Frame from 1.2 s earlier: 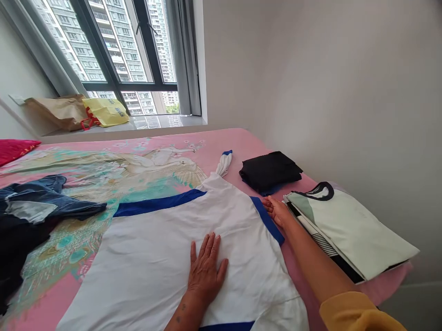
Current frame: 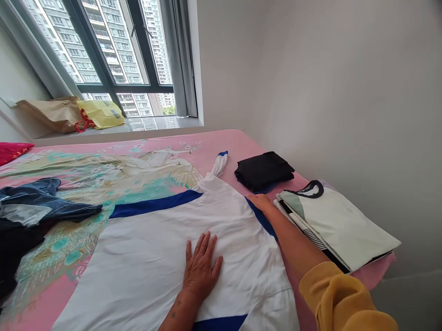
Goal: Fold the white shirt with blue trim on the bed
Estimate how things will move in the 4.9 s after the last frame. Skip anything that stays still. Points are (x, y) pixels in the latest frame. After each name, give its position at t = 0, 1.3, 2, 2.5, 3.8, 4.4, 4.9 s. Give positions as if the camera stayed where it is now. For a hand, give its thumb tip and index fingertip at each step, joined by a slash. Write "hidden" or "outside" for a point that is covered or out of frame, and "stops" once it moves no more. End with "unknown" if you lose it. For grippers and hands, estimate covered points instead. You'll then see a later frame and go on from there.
white shirt with blue trim: (185, 254) (189, 258) (187, 258) (187, 252) (181, 247) (178, 240) (189, 243)
right hand: (249, 193)/(253, 200) (245, 220)/(243, 209) (245, 223)/(242, 211) (244, 224)/(241, 211) (189, 221)/(188, 211) (189, 193)/(189, 190) (224, 184)/(226, 185)

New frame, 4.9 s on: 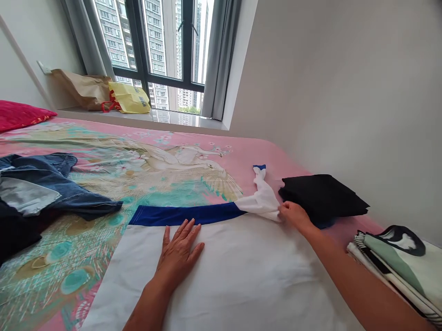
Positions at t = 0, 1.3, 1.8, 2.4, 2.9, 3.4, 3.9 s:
left hand: (200, 244)/(202, 225) (200, 244)/(202, 225) (201, 243)/(202, 225) (199, 240)/(194, 221) (195, 240)/(194, 223) (143, 211)/(144, 205) (140, 209)/(137, 206)
right hand: (280, 202)/(279, 204) (256, 182)/(255, 186) (268, 197)/(262, 196) (263, 208)/(265, 200) (222, 237)/(222, 219) (226, 234)/(226, 216) (226, 234)/(227, 217)

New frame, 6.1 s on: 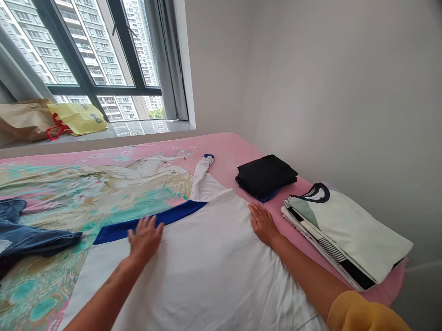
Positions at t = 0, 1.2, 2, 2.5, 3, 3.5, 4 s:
white shirt with blue trim: (192, 265) (190, 315) outside outside outside outside outside
left hand: (176, 223)/(173, 214) outside unknown
right hand: (252, 218)/(248, 206) outside/(299, 302) outside outside outside unknown

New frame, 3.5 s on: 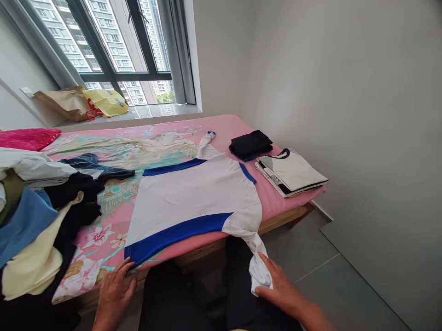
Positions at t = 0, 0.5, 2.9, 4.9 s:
white shirt with blue trim: (195, 196) (196, 195) (194, 188) (194, 181)
left hand: (135, 276)/(135, 263) (136, 272)/(134, 263) (135, 215)/(133, 215) (140, 219)/(136, 218)
right hand: (262, 287)/(259, 253) (254, 256)/(255, 257) (239, 187)/(245, 192) (248, 188)/(252, 191)

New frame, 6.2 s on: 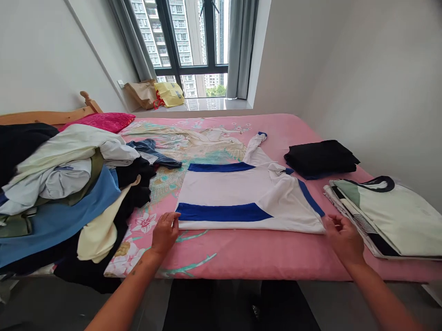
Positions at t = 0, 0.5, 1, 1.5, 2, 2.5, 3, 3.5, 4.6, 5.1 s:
white shirt with blue trim: (240, 193) (242, 190) (242, 190) (242, 190) (241, 193) (245, 217) (246, 220) (244, 214) (251, 199) (248, 206)
left hand: (178, 219)/(182, 214) (239, 227)/(241, 213) (222, 220)/(219, 205) (181, 225)/(187, 211) (175, 220)/(185, 213) (160, 256)/(177, 244) (159, 268)/(175, 247) (217, 258)/(221, 239) (299, 162)/(298, 165) (231, 233)/(229, 227)
right hand: (321, 218)/(323, 216) (245, 240)/(243, 219) (281, 223)/(283, 208) (312, 233)/(305, 218) (312, 220)/(300, 212) (340, 258)/(320, 246) (343, 271)/(321, 250) (254, 264)/(248, 244) (269, 247)/(259, 240) (274, 258)/(262, 237)

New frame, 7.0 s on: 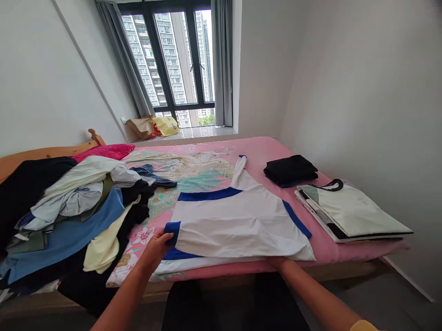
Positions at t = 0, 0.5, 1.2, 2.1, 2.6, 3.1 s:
white shirt with blue trim: (235, 222) (237, 220) (254, 214) (236, 223) stops
left hand: (177, 235)/(177, 230) (187, 217)/(185, 213) (260, 150)/(259, 145) (182, 237)/(180, 243) (178, 241)/(178, 243) (179, 241)/(177, 241)

